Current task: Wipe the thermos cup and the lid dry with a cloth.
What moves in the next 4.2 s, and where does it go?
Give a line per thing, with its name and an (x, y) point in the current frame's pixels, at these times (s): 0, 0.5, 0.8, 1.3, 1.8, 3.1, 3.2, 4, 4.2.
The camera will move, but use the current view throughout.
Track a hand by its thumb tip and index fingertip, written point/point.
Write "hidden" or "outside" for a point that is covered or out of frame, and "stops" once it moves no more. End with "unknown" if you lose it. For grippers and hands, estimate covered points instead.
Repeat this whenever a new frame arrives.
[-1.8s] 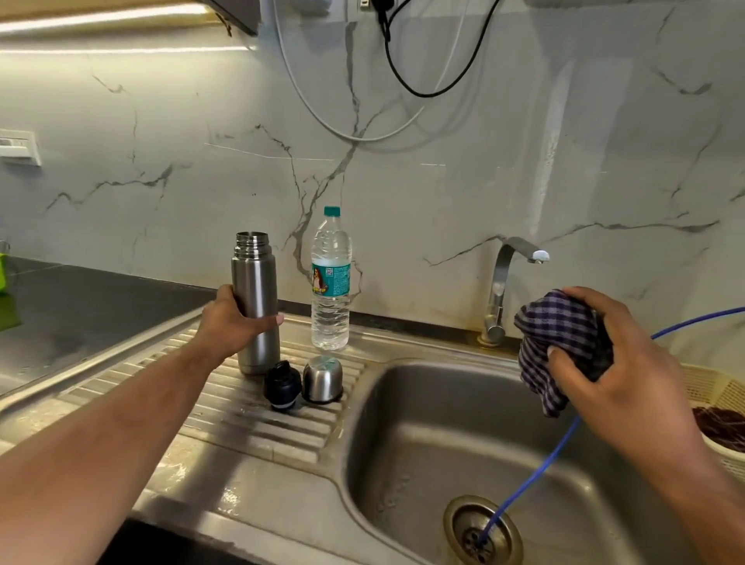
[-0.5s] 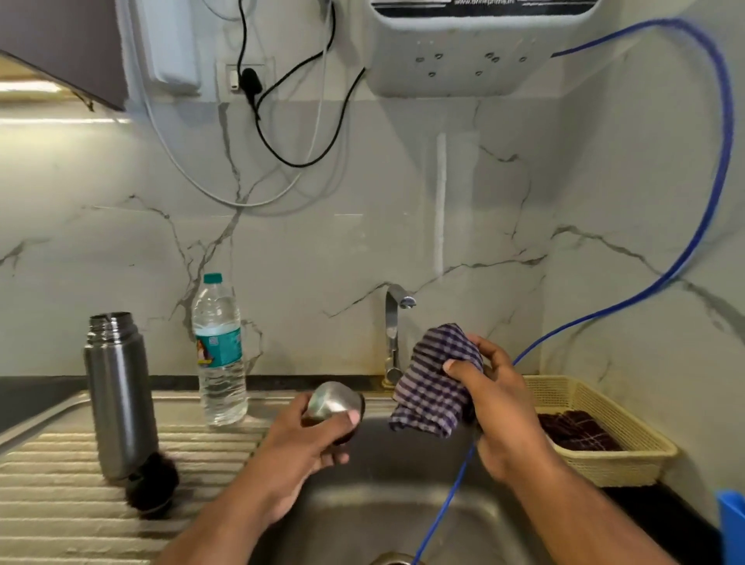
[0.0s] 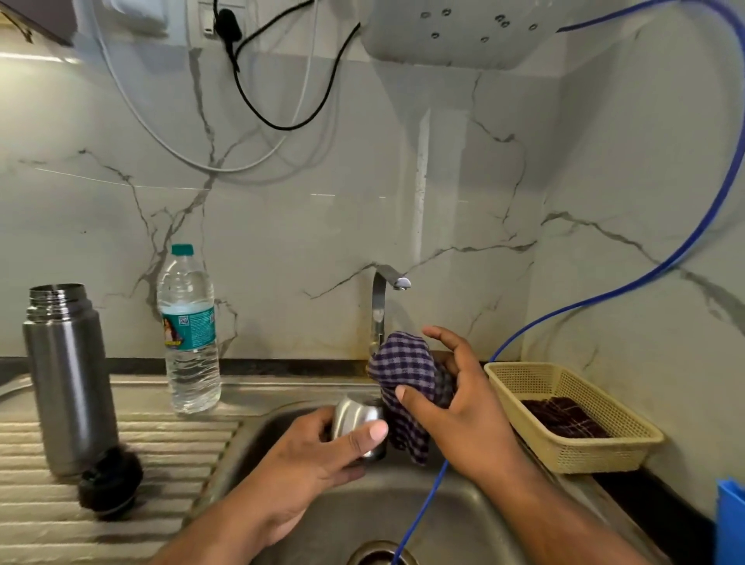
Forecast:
steel thermos cup: (359, 422) (339, 438) (331, 459) hidden hidden (403, 418) (401, 412) (387, 421) (382, 422)
purple checkered cloth: (407, 384) (358, 406) (351, 426) (369, 434) (398, 407) (418, 392) (422, 395) (414, 412) (410, 417)
left hand: (394, 435)/(379, 422) (312, 380)/(367, 431) (318, 389)/(373, 447) (351, 404)/(381, 411) (358, 402)/(385, 408) (393, 416)/(409, 400) (385, 421)/(402, 399) (380, 413)/(396, 409) (380, 422)/(393, 411)
right hand: (400, 388)/(424, 327) (376, 410)/(361, 356) (355, 478)/(340, 384) (350, 505)/(344, 371) (361, 448)/(385, 346) (373, 463)/(378, 373) (372, 458)/(383, 361) (383, 452)/(375, 364) (376, 460)/(369, 366)

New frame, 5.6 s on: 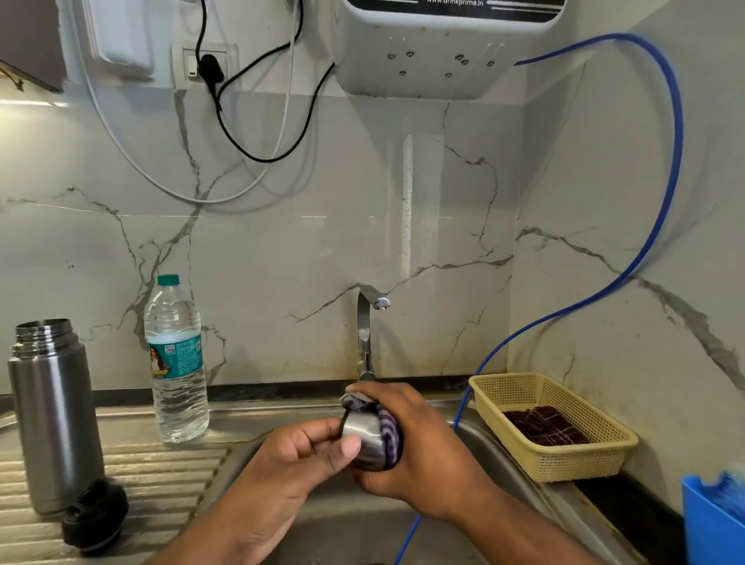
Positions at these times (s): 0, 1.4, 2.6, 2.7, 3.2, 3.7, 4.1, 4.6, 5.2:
steel thermos cup: (364, 438) (357, 441) hidden hidden (355, 424) (369, 435) (355, 421) (355, 407) (332, 421)
purple checkered cloth: (387, 429) (382, 435) (363, 451) (367, 438) (371, 445) (385, 464) (375, 442) (380, 423) (399, 410)
left hand: (363, 437)/(376, 427) (357, 433)/(361, 427) (348, 435)/(370, 428) (344, 431)/(370, 423) (344, 418)/(369, 421) (369, 445)/(392, 446) (355, 418)/(374, 423) (367, 433)/(365, 403) (357, 458)/(336, 404)
right hand: (349, 474)/(349, 381) (354, 484)/(346, 388) (352, 424)/(360, 386) (365, 391)/(364, 385) (334, 467)/(357, 383) (374, 392)/(339, 475) (340, 438)/(359, 398) (366, 378)/(352, 390) (399, 365)/(402, 357)

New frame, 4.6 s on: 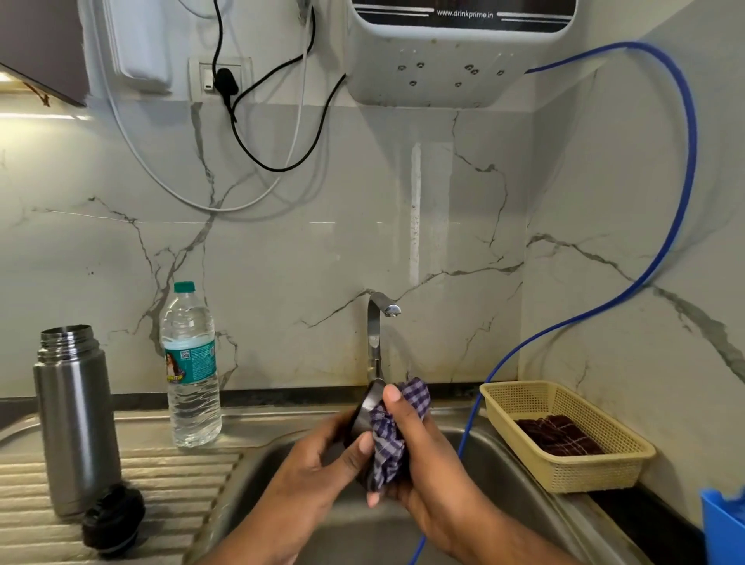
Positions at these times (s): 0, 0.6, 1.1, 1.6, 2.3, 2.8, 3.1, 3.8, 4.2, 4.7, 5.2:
steel thermos cup: (368, 415) (345, 428) (385, 478) (364, 414) (334, 418) (334, 437) (346, 438) (342, 437) (324, 438) (332, 442) (338, 432)
purple checkered cloth: (392, 431) (411, 418) (392, 432) (406, 433) (390, 431) (389, 439) (396, 439) (385, 444) (380, 451) (383, 451) (384, 441)
left hand: (381, 441)/(377, 410) (370, 465)/(348, 411) (401, 513)/(385, 445) (370, 471)/(375, 430) (332, 421)/(347, 413) (374, 447)/(363, 422) (365, 452)/(364, 432) (360, 439)/(353, 429) (356, 440)/(362, 418) (362, 447)/(365, 425) (348, 426)/(354, 420)
right hand: (379, 386)/(364, 398) (411, 373)/(414, 365) (383, 423)/(366, 399) (388, 418)/(389, 406) (369, 426)/(371, 402) (370, 432)/(364, 406) (378, 430)/(372, 402) (370, 437)/(365, 403) (360, 447)/(352, 414) (364, 447)/(356, 414) (365, 432)/(360, 403)

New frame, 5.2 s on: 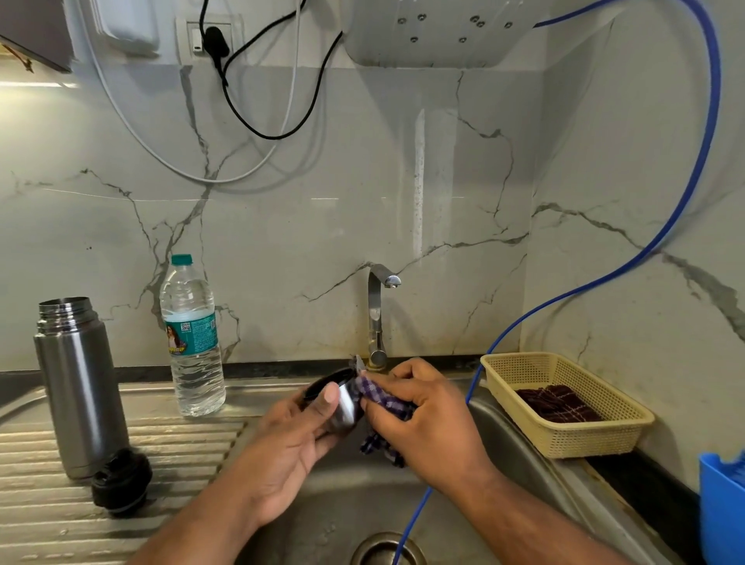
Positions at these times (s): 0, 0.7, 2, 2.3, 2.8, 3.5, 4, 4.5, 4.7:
steel thermos cup: (336, 400) (325, 400) (338, 387) (327, 392) (324, 391) (276, 381) (203, 398) (191, 423) (190, 426)
purple checkered cloth: (383, 408) (379, 409) (387, 400) (378, 402) (374, 402) (382, 418) (371, 426) (367, 438) (368, 440)
left hand: (346, 392)/(354, 388) (358, 399)/(362, 387) (334, 369)/(358, 365) (332, 363)/(359, 372) (337, 371)/(358, 371) (299, 368)/(281, 367) (217, 412)/(198, 398) (206, 427)/(189, 401) (200, 421)/(183, 391)
right hand: (364, 400)/(359, 372) (362, 404)/(351, 378) (370, 395)/(365, 366) (359, 400)/(353, 364) (356, 402)/(351, 366) (370, 414)/(361, 379) (360, 429)/(351, 397) (353, 440)/(342, 405) (355, 441)/(344, 406)

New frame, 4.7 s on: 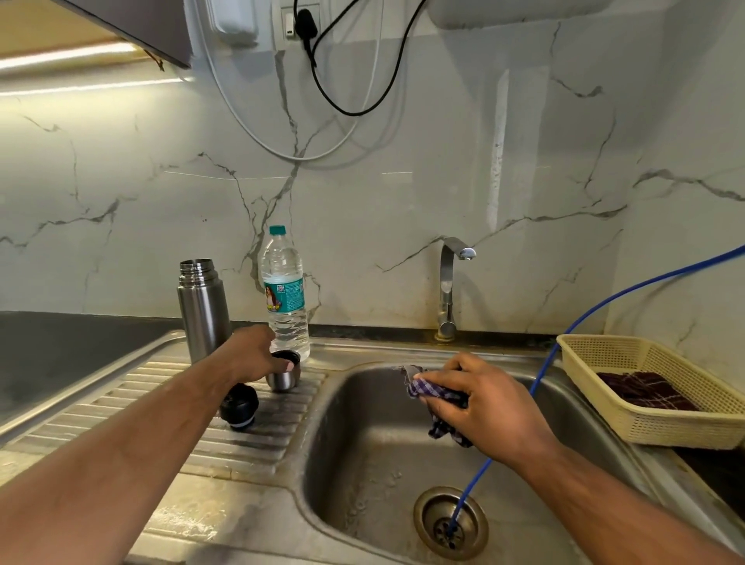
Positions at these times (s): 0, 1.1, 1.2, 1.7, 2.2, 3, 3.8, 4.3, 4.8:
black thermos stopper lid: (239, 405) (430, 390) (429, 394) (435, 392) (429, 383) (423, 375) hidden hidden hidden
purple checkered cloth: (438, 397) (498, 363) (498, 365) (472, 370) (470, 388) (455, 377) (423, 399) (446, 388) (420, 399)
left hand: (293, 367)/(278, 342) (458, 408)/(435, 383) (465, 415)/(437, 388) (473, 427)/(453, 373) (457, 409)/(451, 372) (420, 344)/(444, 361) (427, 362)/(440, 373) (442, 355)/(444, 368) (444, 363)/(457, 398)
right hand: (426, 397)/(416, 365) (494, 336)/(492, 341) (496, 333)/(494, 344) (442, 374)/(460, 349) (435, 380)/(451, 366) (440, 360)/(429, 335) (415, 368)/(416, 357) (449, 339)/(426, 382) (425, 371)/(435, 367)

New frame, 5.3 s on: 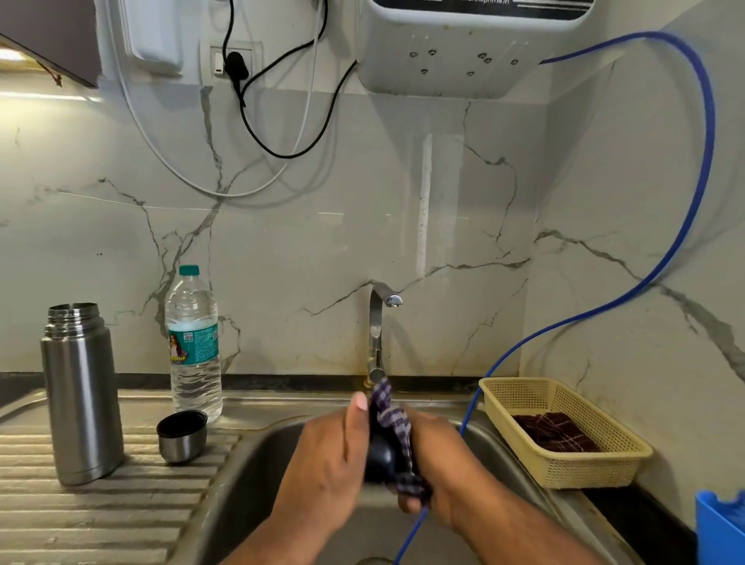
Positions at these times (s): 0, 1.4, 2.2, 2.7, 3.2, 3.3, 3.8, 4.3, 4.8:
black thermos stopper lid: (381, 457) (358, 452) (369, 460) (353, 460) (321, 422) (328, 425) (332, 430) (312, 454) hidden
purple checkered cloth: (398, 437) (367, 412) (385, 417) (366, 417) (383, 390) (363, 399) (388, 421) (339, 475) (359, 476)
left hand: (362, 390)/(372, 433) (367, 433)/(369, 401) (357, 405)/(359, 372) (326, 404)/(352, 424) (293, 394)/(325, 410) (298, 394)/(329, 409) (305, 399)/(329, 421) (317, 401)/(350, 426) (341, 423)/(358, 454)
right hand: (387, 405)/(364, 435) (376, 397)/(369, 383) (373, 387)/(360, 418) (354, 406)/(355, 397) (389, 371)/(377, 345) (358, 417)/(357, 344) (392, 387)/(390, 359) (329, 484)/(313, 401) (350, 429)/(350, 407)

